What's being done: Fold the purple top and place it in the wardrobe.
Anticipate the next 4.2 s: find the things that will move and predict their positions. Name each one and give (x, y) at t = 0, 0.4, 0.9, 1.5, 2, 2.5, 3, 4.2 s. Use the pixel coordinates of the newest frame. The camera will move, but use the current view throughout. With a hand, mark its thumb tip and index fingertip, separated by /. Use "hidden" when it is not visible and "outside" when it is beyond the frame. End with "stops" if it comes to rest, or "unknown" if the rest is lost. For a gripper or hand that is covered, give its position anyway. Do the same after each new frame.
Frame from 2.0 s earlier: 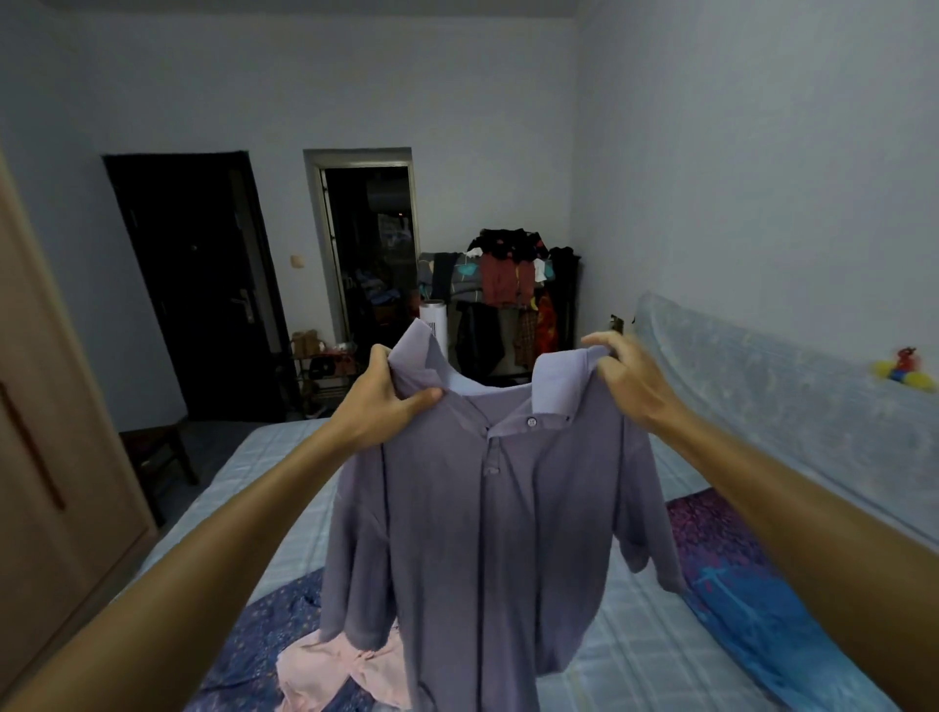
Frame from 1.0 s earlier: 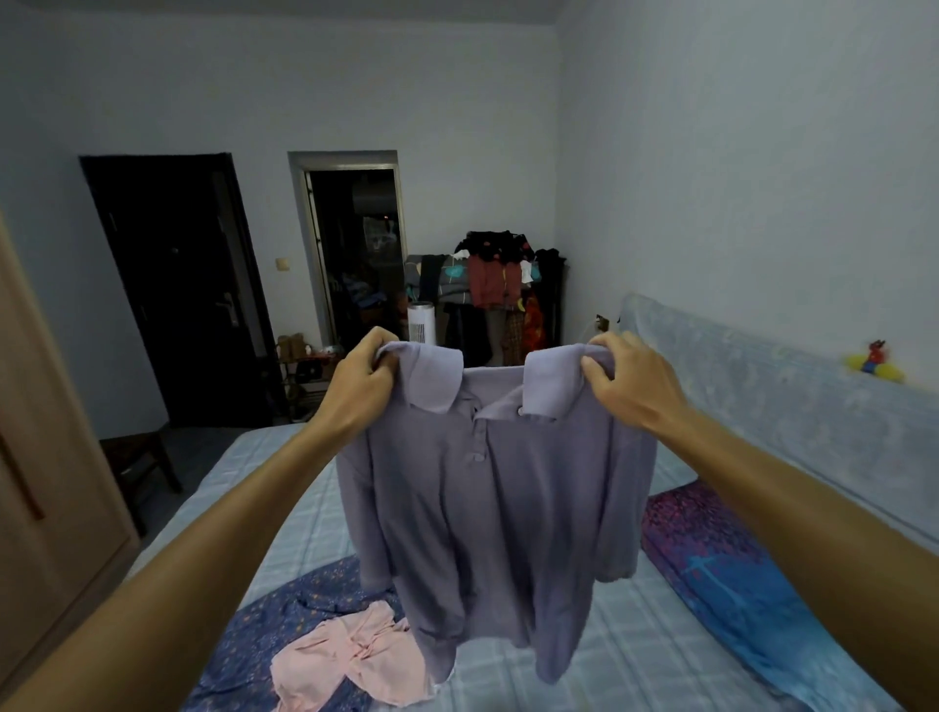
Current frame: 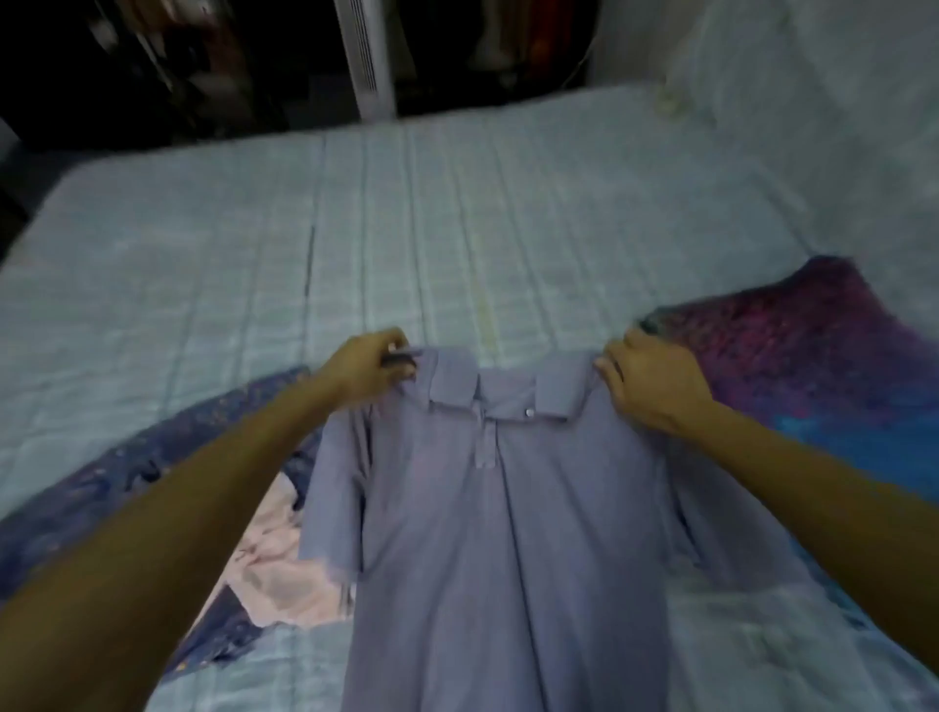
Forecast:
purple polo shirt: (511, 565) (493, 546) (487, 570) (487, 600) (486, 623) (481, 641) (494, 609) (514, 580)
left hand: (410, 371)/(398, 358) (454, 464)/(444, 440) outside/(435, 663) outside outside outside (399, 662)/(395, 647) (483, 469)/(492, 466)
right hand: (605, 355)/(618, 366) (528, 472)/(535, 443) (513, 677)/(519, 625) outside outside outside outside (578, 518)/(588, 502)

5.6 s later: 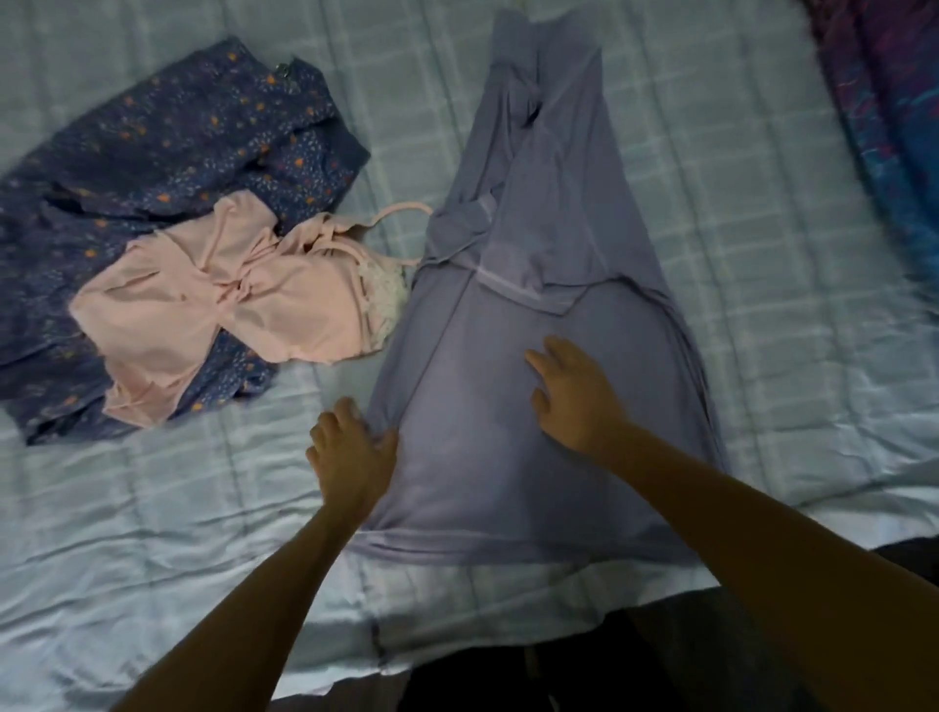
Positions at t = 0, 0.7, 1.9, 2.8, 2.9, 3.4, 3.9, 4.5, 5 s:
purple polo shirt: (536, 330) (586, 350) (554, 392) (548, 399) (552, 415) (549, 370) (549, 457) (541, 434) (551, 348)
left hand: (387, 439)/(353, 415) (550, 518)/(556, 454) (528, 596)/(526, 599) (514, 549)/(515, 542) (533, 547)/(526, 544) (519, 519)/(522, 457) (488, 443)/(501, 405) (536, 471)/(530, 438) (521, 421)/(527, 365)
right hand: (538, 392)/(533, 357) (704, 497)/(741, 476) (595, 588)/(615, 603) (567, 528)/(569, 550) (579, 519)/(579, 524) (563, 502)/(557, 472) (608, 451)/(602, 417) (557, 455)/(563, 454) (534, 422)/(546, 358)

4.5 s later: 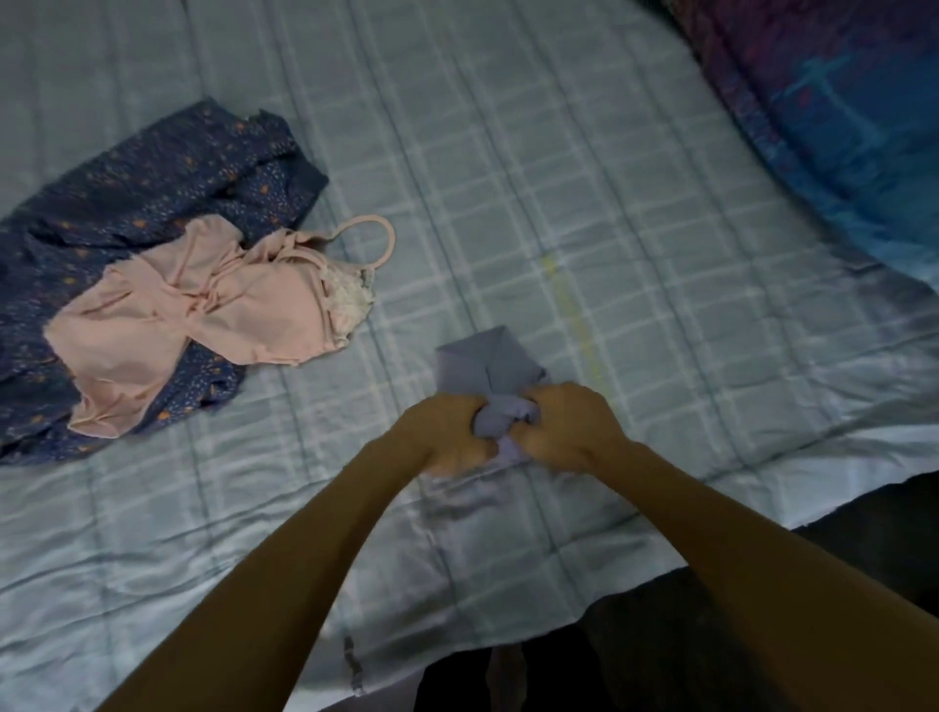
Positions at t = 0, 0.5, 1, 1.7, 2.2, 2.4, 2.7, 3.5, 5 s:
purple polo shirt: (499, 399) (504, 325) (504, 310) outside hidden hidden hidden hidden hidden
left hand: (497, 435)/(491, 407) (483, 399)/(483, 343) (483, 341)/(484, 318) outside unknown
right hand: (513, 412)/(523, 419) (496, 399)/(501, 335) (517, 366)/(513, 316) outside unknown

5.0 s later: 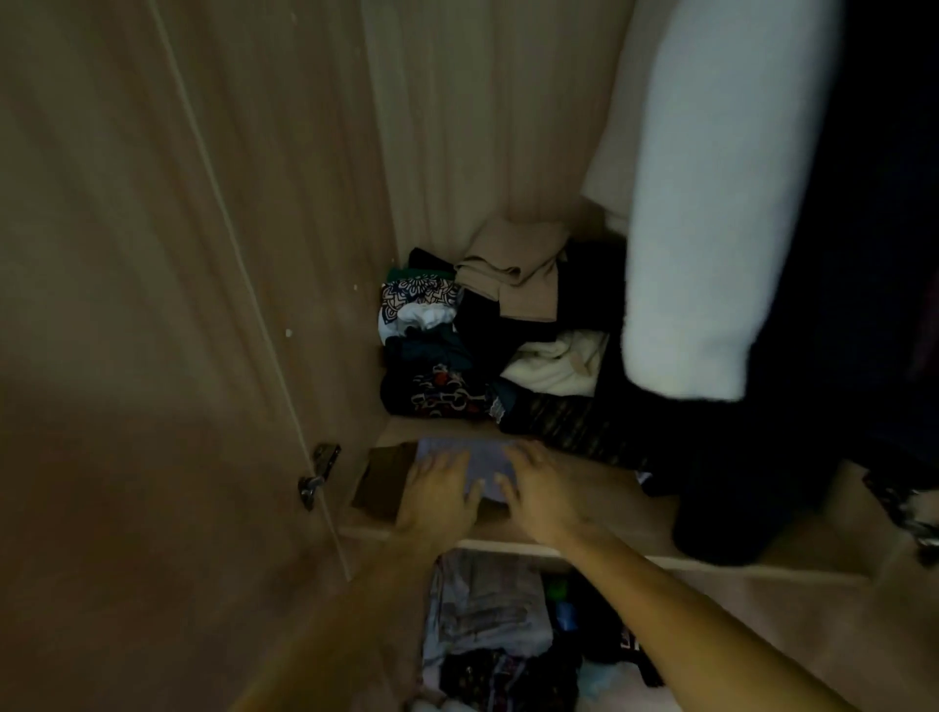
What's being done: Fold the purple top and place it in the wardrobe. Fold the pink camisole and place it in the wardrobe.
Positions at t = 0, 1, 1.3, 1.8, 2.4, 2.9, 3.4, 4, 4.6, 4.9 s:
purple polo shirt: (472, 464) (473, 640) (473, 640) hidden hidden hidden hidden hidden hidden hidden

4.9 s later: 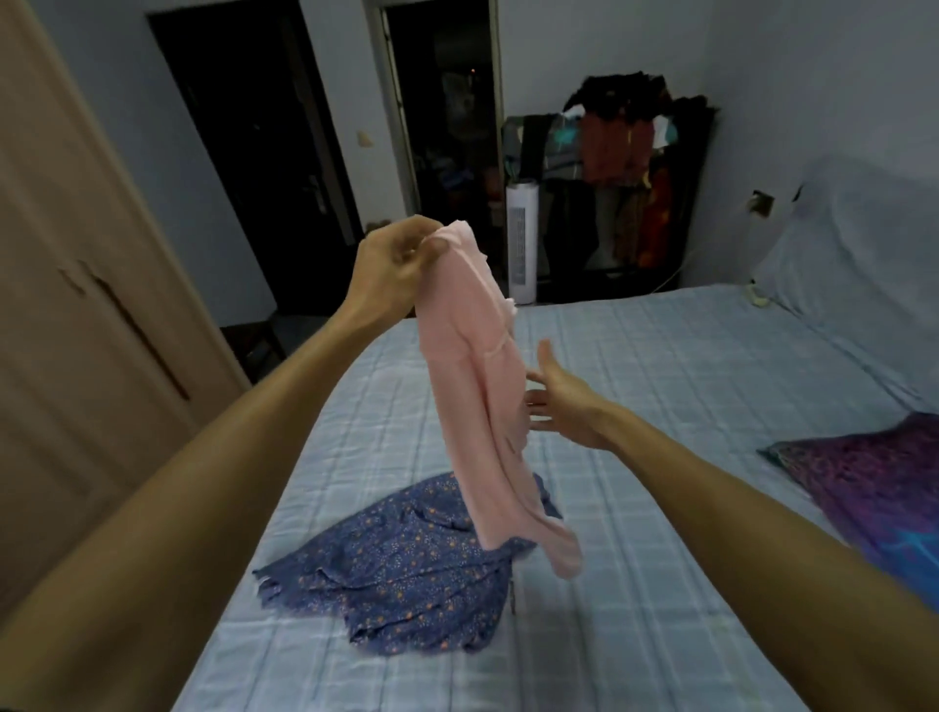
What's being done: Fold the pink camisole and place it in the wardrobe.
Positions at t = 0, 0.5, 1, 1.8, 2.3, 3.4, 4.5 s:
pink camisole: (481, 396) (432, 484) (463, 443) (559, 528) (539, 378) (621, 441) (531, 416)
left hand: (442, 237)/(454, 241) (377, 254)/(389, 261) (283, 315)/(296, 315) (512, 274)/(508, 291) (470, 292)/(458, 287) (577, 334)/(585, 335) (521, 263)/(528, 273)
right hand: (535, 338)/(505, 374) (491, 394)/(482, 417) (545, 305)/(547, 303) (522, 302)/(519, 291) (608, 304)/(610, 280) (623, 365)/(622, 377) (562, 439)/(597, 388)

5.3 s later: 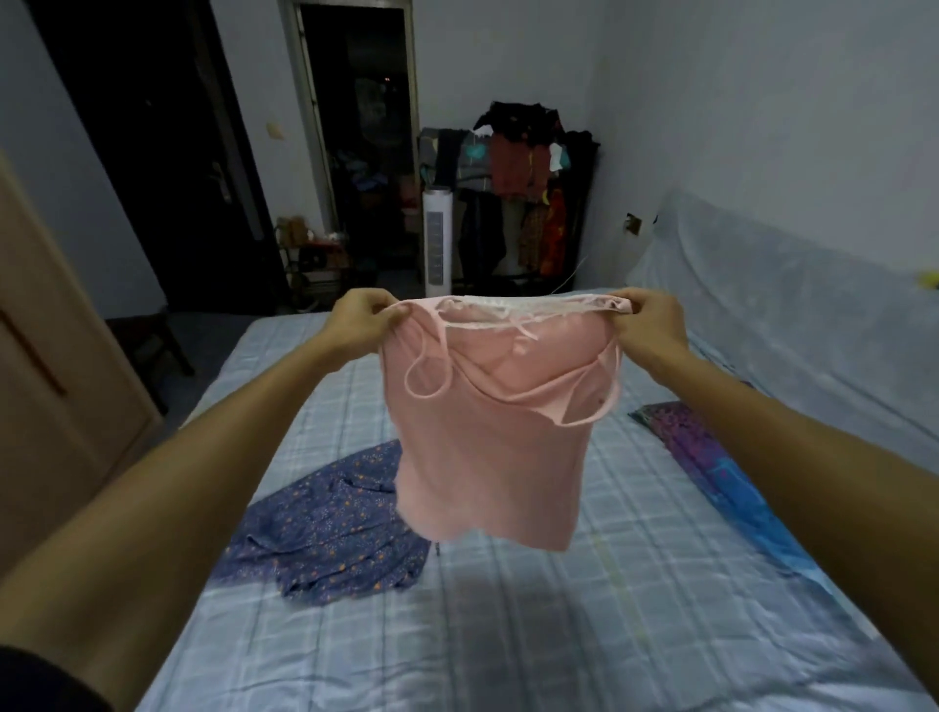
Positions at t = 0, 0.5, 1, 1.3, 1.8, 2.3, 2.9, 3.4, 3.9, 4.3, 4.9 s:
pink camisole: (496, 418) (546, 554) (515, 539) (505, 523) (504, 545) (505, 542) (507, 585) (511, 574) (506, 612) (513, 587) (516, 587)
left hand: (406, 304)/(405, 317) (417, 410)/(420, 426) (449, 425)/(445, 436) (453, 416)/(446, 415) (479, 559)/(473, 543) (455, 679)/(457, 642) (446, 666)/(446, 671) (462, 674)/(471, 634) (466, 652)/(463, 667) (463, 636)/(469, 603) (470, 577)/(467, 582)
right hand: (601, 306)/(594, 296) (645, 356)/(635, 346) (580, 408)/(572, 407) (535, 414)/(546, 409) (515, 542)/(517, 526) (555, 684)/(553, 645) (592, 678)/(586, 672) (557, 694)/(553, 649) (567, 659)/(569, 670) (545, 648)/(548, 620) (564, 573)/(565, 572)

